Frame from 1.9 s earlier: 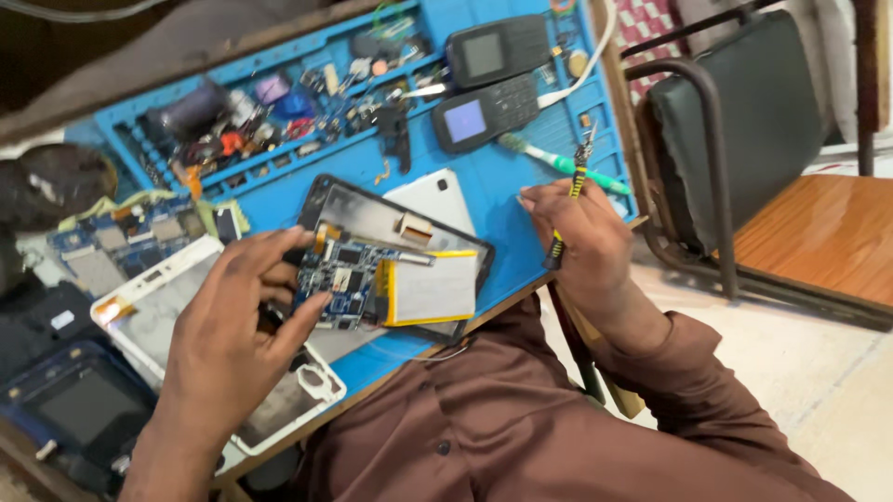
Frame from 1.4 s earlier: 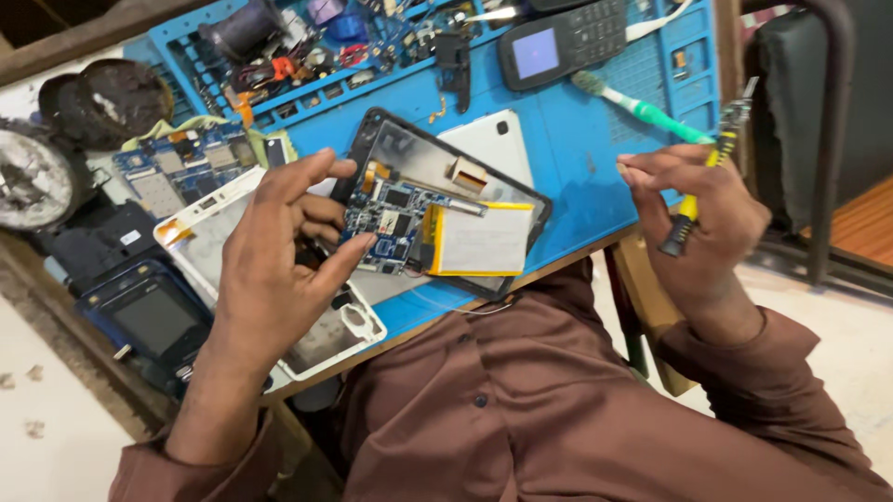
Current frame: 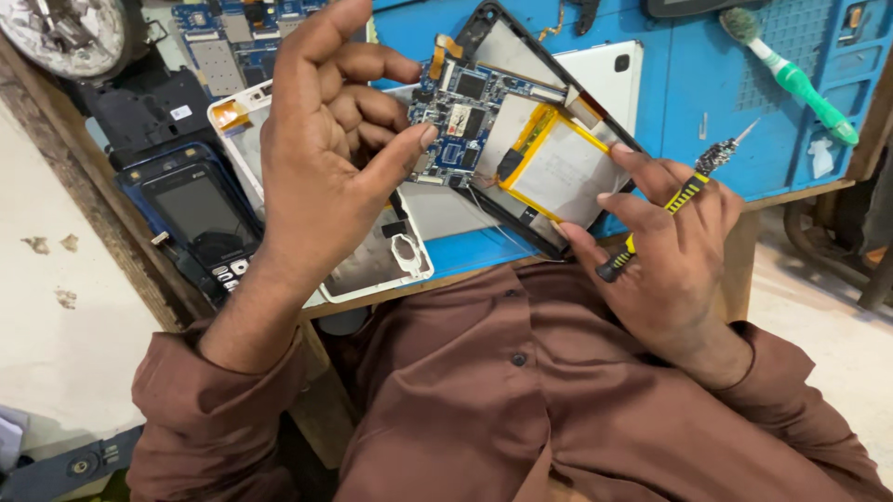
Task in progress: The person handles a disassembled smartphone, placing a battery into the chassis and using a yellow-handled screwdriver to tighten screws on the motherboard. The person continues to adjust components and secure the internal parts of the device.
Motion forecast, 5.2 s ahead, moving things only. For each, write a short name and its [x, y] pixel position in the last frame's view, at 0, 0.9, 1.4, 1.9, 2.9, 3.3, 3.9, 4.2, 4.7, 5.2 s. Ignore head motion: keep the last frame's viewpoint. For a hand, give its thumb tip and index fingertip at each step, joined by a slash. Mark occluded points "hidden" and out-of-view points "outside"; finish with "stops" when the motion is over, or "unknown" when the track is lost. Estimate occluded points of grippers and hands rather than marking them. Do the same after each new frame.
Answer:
yellow and black screwdriver: [677, 202] [662, 194] [681, 196] [760, 118] [722, 87] [727, 81] [707, 102] [695, 108] [693, 112] [690, 118]
blue motherboard: [460, 119] [467, 122] [475, 111] [482, 92] [509, 78] [526, 81] [548, 29] [568, 52] [626, 83] [630, 88]
silver battery with yellow edges: [561, 167] [566, 166] [579, 160] [597, 152] stops
left hand: [423, 126]/[353, 9] [433, 133]/[395, 43] [437, 119]/[395, 30] [473, 92]/outside [487, 60]/outside [528, 67]/[526, 14] [589, 93]/[614, 33] [574, 84]/[607, 51] [568, 82]/[597, 46] [582, 87]/[609, 48]
right hand: [567, 226]/[612, 198] [571, 216]/[606, 190] [574, 211]/[629, 190] [636, 143]/[699, 110] [615, 113]/[668, 105] [618, 105]/[673, 99] [610, 110]/[660, 107] [610, 114]/[649, 112] stops

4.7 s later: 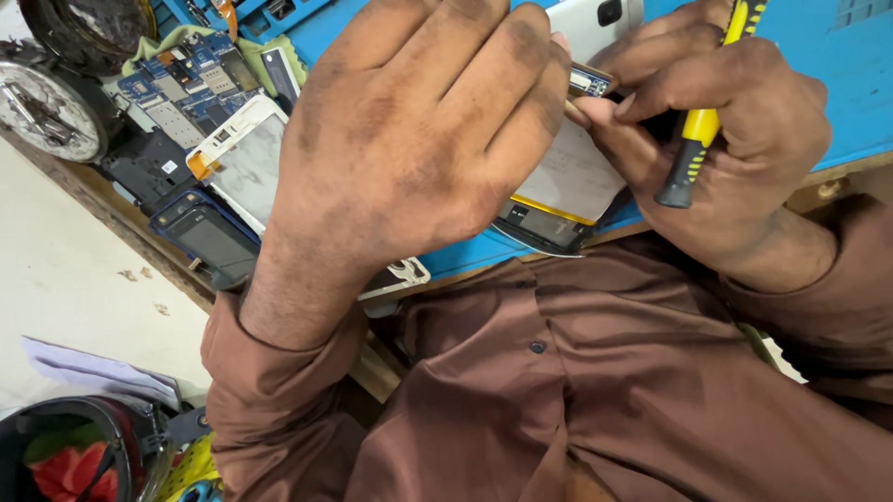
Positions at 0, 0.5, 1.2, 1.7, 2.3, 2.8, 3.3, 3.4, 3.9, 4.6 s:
yellow and black screwdriver: [714, 92] [715, 98] [706, 99] [722, 102] [732, 84] [750, 74] [741, 90] [726, 84] [713, 90] [706, 91]
blue motherboard: [586, 79] [594, 84] [580, 77] [587, 69] [599, 64] [594, 56] [599, 56] [604, 59] stops
left hand: [486, 110]/[510, 58] [502, 114]/[523, 61] [478, 114]/[520, 61] [499, 101]/[530, 51] [518, 97]/[546, 52] [513, 105]/[540, 42] [515, 104]/[542, 42] [517, 106]/[550, 44] [519, 108]/[548, 40] [518, 115]/[547, 54]
right hand: [591, 102]/[637, 100] [593, 105]/[640, 105] [595, 107]/[646, 108] [588, 103]/[647, 106] [596, 98]/[650, 99] [604, 121]/[681, 74] [589, 152]/[664, 105] [585, 144]/[656, 102] [633, 123]/[661, 97] [628, 121]/[650, 62]

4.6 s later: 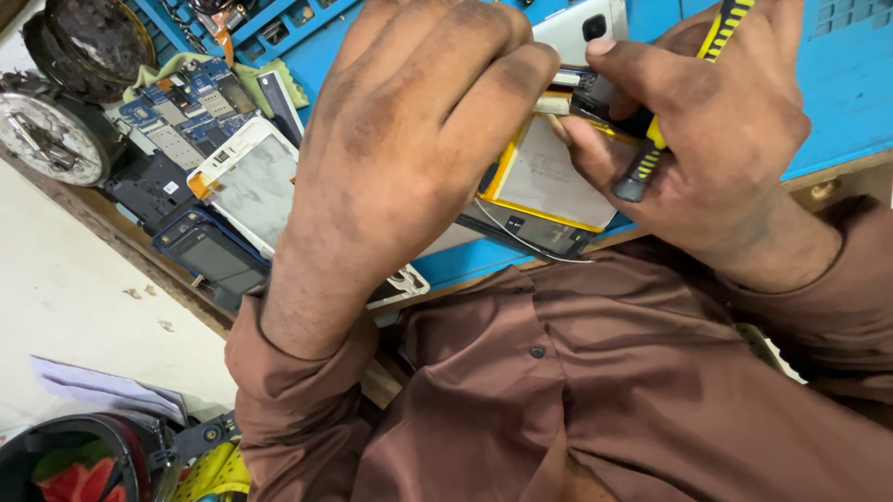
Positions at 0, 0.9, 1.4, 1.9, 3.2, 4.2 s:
yellow and black screwdriver: [681, 98] [685, 98] [689, 98] [688, 90] [685, 85] [690, 55]
blue motherboard: [572, 78] [571, 75] [573, 78] [567, 76] [553, 101] [536, 80]
left hand: [493, 130]/[515, 72] [490, 115]/[516, 57] [498, 142]/[516, 64] [486, 129]/[509, 60] [490, 130]/[499, 119] [516, 154]/[490, 92]
right hand: [609, 128]/[624, 72] [617, 125]/[634, 78] [621, 124]/[632, 81] [587, 132]/[627, 70] [624, 91]/[600, 88] [599, 84]/[590, 74]

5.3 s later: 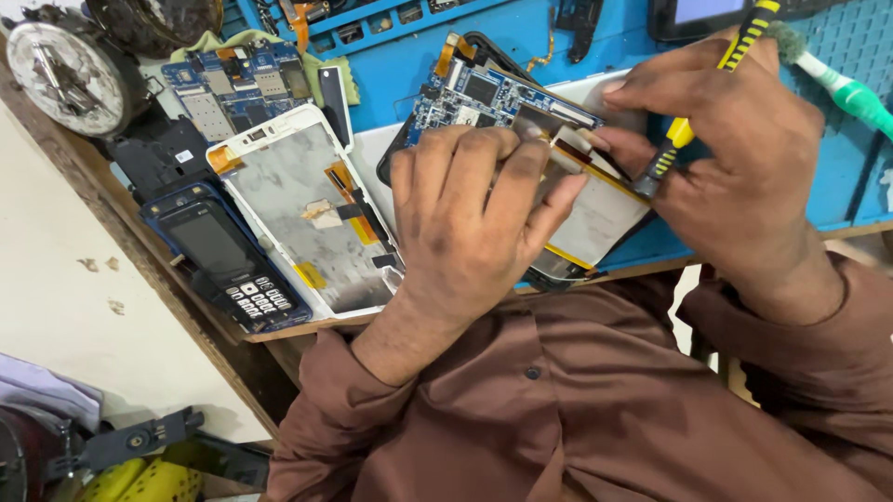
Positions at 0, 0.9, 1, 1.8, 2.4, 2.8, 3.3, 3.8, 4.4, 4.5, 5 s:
yellow and black screwdriver: [709, 95] [707, 84] [705, 88] [718, 96] [722, 106] [718, 109] [718, 109] [717, 110] [721, 110] stops
blue motherboard: [472, 106] [489, 97] stops
left hand: [571, 184]/[537, 142] [578, 167]/[551, 129] [580, 165]/[559, 123] [577, 160]/[560, 116] [581, 164]/[561, 121] [583, 164]/[558, 122] [590, 163]/[559, 126] [592, 161]/[560, 128] [589, 165]/[557, 117] [587, 166]/[556, 111] [592, 166]/[583, 118]
right hand: [599, 137]/[631, 108] [604, 143]/[627, 115] [606, 148]/[629, 119] [615, 136]/[640, 117] [634, 118]/[649, 120] [615, 134]/[645, 123] stops

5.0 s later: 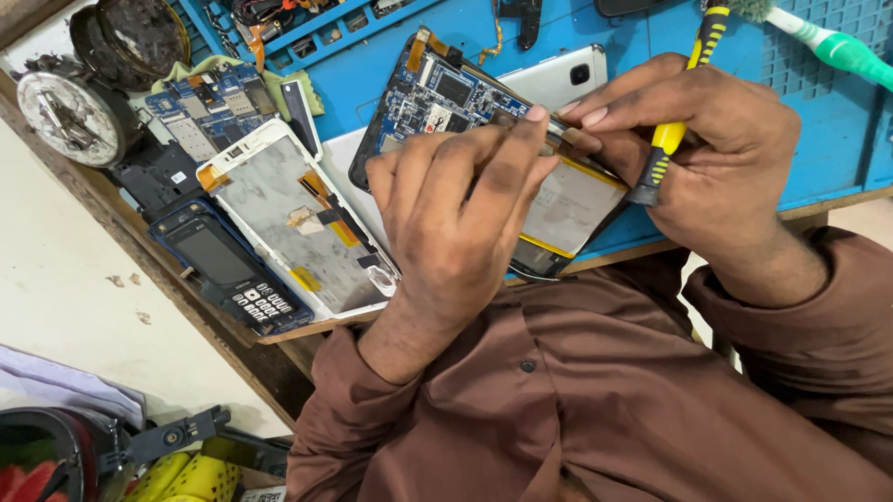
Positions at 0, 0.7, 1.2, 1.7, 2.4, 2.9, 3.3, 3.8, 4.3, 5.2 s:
yellow and black screwdriver: [685, 98] [684, 97] [686, 94] [690, 90] [681, 91] [679, 89] [671, 88] [664, 91] [672, 96] [677, 99]
black tablet chassis: [491, 152] [494, 154] [494, 152] [493, 150] [484, 148] [476, 144] [468, 142] [459, 143] stops
left hand: [554, 166]/[532, 121] [549, 164]/[533, 126] [556, 157]/[531, 140] [558, 157]/[510, 123] [558, 157]/[512, 128] [551, 156]/[505, 132] [540, 153]/[498, 125] [542, 154]/[493, 131] [536, 166]/[493, 136] [547, 168]/[500, 139]
right hand: [579, 133]/[603, 125] [592, 132]/[607, 114] [595, 131]/[611, 108] [588, 132]/[616, 101] [576, 134]/[605, 100] [569, 120]/[608, 110] [568, 115]/[606, 114] [575, 115]/[612, 106] [579, 118]/[620, 114] [585, 112]/[629, 108]

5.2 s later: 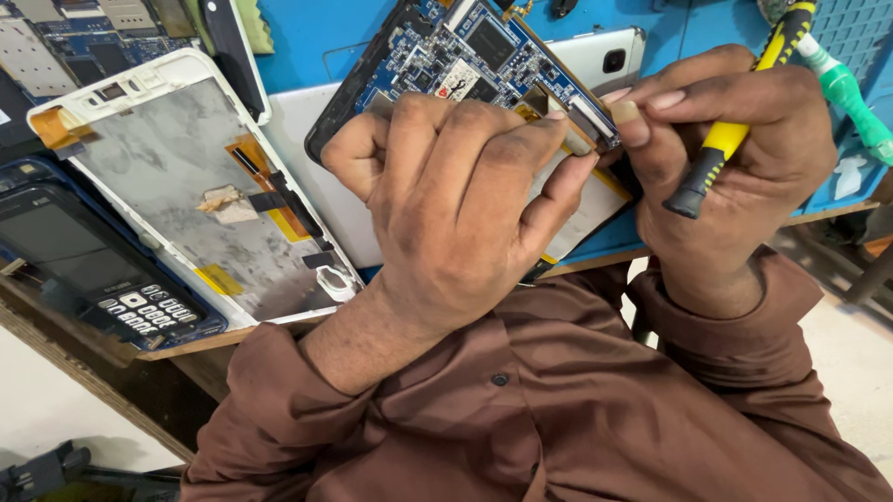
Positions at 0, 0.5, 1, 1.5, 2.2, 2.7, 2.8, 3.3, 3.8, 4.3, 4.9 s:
yellow and black screwdriver: [745, 106] [745, 109] [744, 110] [737, 99] [735, 102] [739, 99] [740, 100] [737, 110] [737, 106] [750, 90] [772, 79]
blue motherboard: [463, 70] [463, 70] [464, 71] [467, 68] [465, 70] [473, 69] [472, 71] [473, 70] [471, 68] [464, 62] [485, 51]
black tablet chassis: [480, 125] [479, 125] [481, 126] [477, 123] [474, 125] [480, 121] [480, 123] [479, 123] [478, 122] [477, 118] [517, 126]
left hand: [593, 166]/[551, 123] [595, 164]/[552, 127] [595, 164]/[552, 127] [584, 164]/[555, 121] [582, 161]/[551, 119] [575, 162]/[550, 113] [574, 164]/[550, 115] [577, 165]/[547, 118] [574, 163]/[544, 116] [592, 162]/[575, 121] [617, 146]/[607, 101]
right hand: [630, 105]/[682, 108] [625, 114]/[673, 117] [619, 121]/[672, 116] [608, 126]/[689, 90] [599, 136]/[681, 87] [612, 130]/[690, 99] [611, 131]/[690, 97] [609, 134]/[682, 111] [615, 129]/[684, 112] [638, 103]/[699, 86] [652, 100]/[693, 79]

